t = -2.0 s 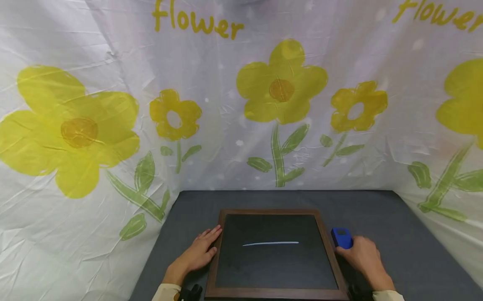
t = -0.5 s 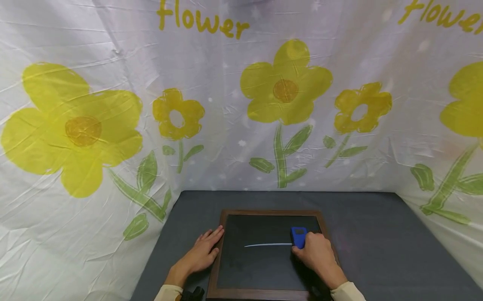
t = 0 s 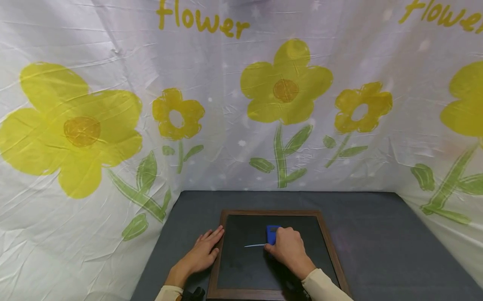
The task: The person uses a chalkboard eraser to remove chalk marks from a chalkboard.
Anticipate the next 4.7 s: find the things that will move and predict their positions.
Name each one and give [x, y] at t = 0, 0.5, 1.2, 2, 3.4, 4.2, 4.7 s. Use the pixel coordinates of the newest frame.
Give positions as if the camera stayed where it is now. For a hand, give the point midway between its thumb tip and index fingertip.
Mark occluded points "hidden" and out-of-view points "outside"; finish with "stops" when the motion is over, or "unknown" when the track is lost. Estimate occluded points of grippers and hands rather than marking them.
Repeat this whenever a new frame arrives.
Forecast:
blue chalkboard eraser: [273, 237] [248, 237] [238, 237] [257, 236] [310, 237] [294, 237] [264, 236]
right hand: [267, 241] [242, 241] [230, 242] [250, 239] [304, 242] [287, 240] [258, 241]

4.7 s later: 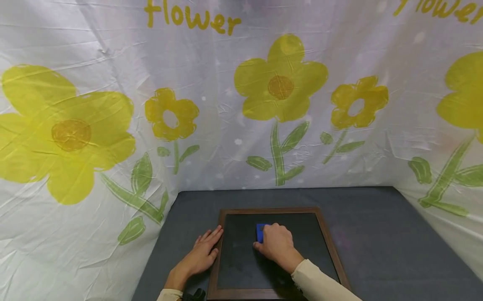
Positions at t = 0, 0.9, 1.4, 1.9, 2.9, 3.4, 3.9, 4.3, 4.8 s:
blue chalkboard eraser: [263, 235] [240, 237] [242, 236] [262, 234] [305, 234] [315, 235] [314, 235] [300, 234] [277, 234]
right hand: [256, 240] [232, 242] [236, 242] [256, 239] [300, 240] [311, 241] [309, 242] [294, 239] [271, 239]

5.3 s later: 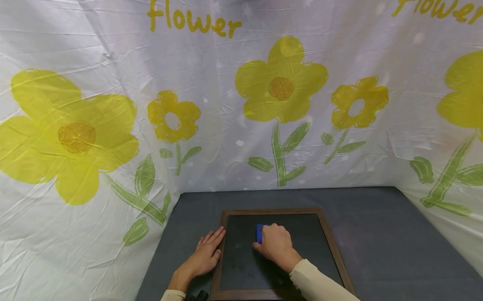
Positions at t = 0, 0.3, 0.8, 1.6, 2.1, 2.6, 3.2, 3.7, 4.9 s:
blue chalkboard eraser: [261, 235] [251, 235] [239, 236] [233, 236] [235, 236] [241, 236] [255, 235] [271, 235] [306, 235]
right hand: [255, 240] [245, 240] [234, 240] [227, 241] [228, 242] [235, 240] [249, 239] [265, 240] [300, 239]

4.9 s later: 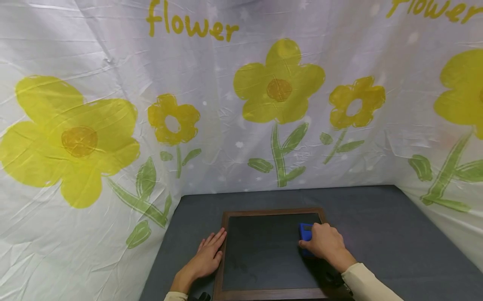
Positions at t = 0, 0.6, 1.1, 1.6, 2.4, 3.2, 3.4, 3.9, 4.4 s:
blue chalkboard eraser: [307, 234] [316, 235] [316, 234] [308, 234] [279, 234] [255, 236] [250, 236] [243, 237] [244, 237]
right hand: [301, 239] [310, 240] [309, 240] [302, 238] [272, 238] [248, 240] [244, 241] [237, 242] [237, 243]

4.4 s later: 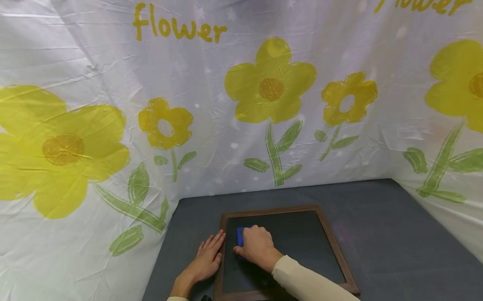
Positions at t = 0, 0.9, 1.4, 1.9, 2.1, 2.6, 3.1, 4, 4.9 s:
blue chalkboard eraser: [242, 237] [260, 235] [271, 235] [286, 233] [293, 233] [305, 233] [311, 233] [309, 232] [276, 234]
right hand: [236, 244] [254, 240] [265, 239] [280, 237] [288, 237] [300, 236] [305, 237] [303, 236] [270, 239]

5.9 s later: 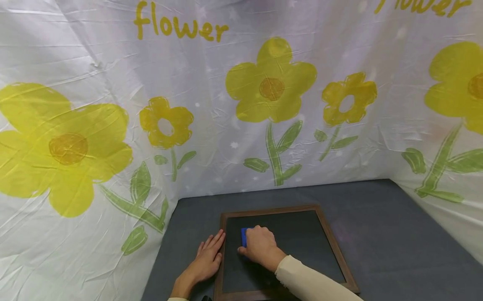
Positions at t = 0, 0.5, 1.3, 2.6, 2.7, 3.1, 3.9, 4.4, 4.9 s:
blue chalkboard eraser: [245, 238] [240, 239] [246, 238] [286, 234] [290, 233] [302, 232] [316, 233] [315, 233] [301, 232]
right hand: [240, 243] [234, 244] [241, 244] [282, 237] [285, 236] [297, 236] [311, 237] [309, 237] [295, 237]

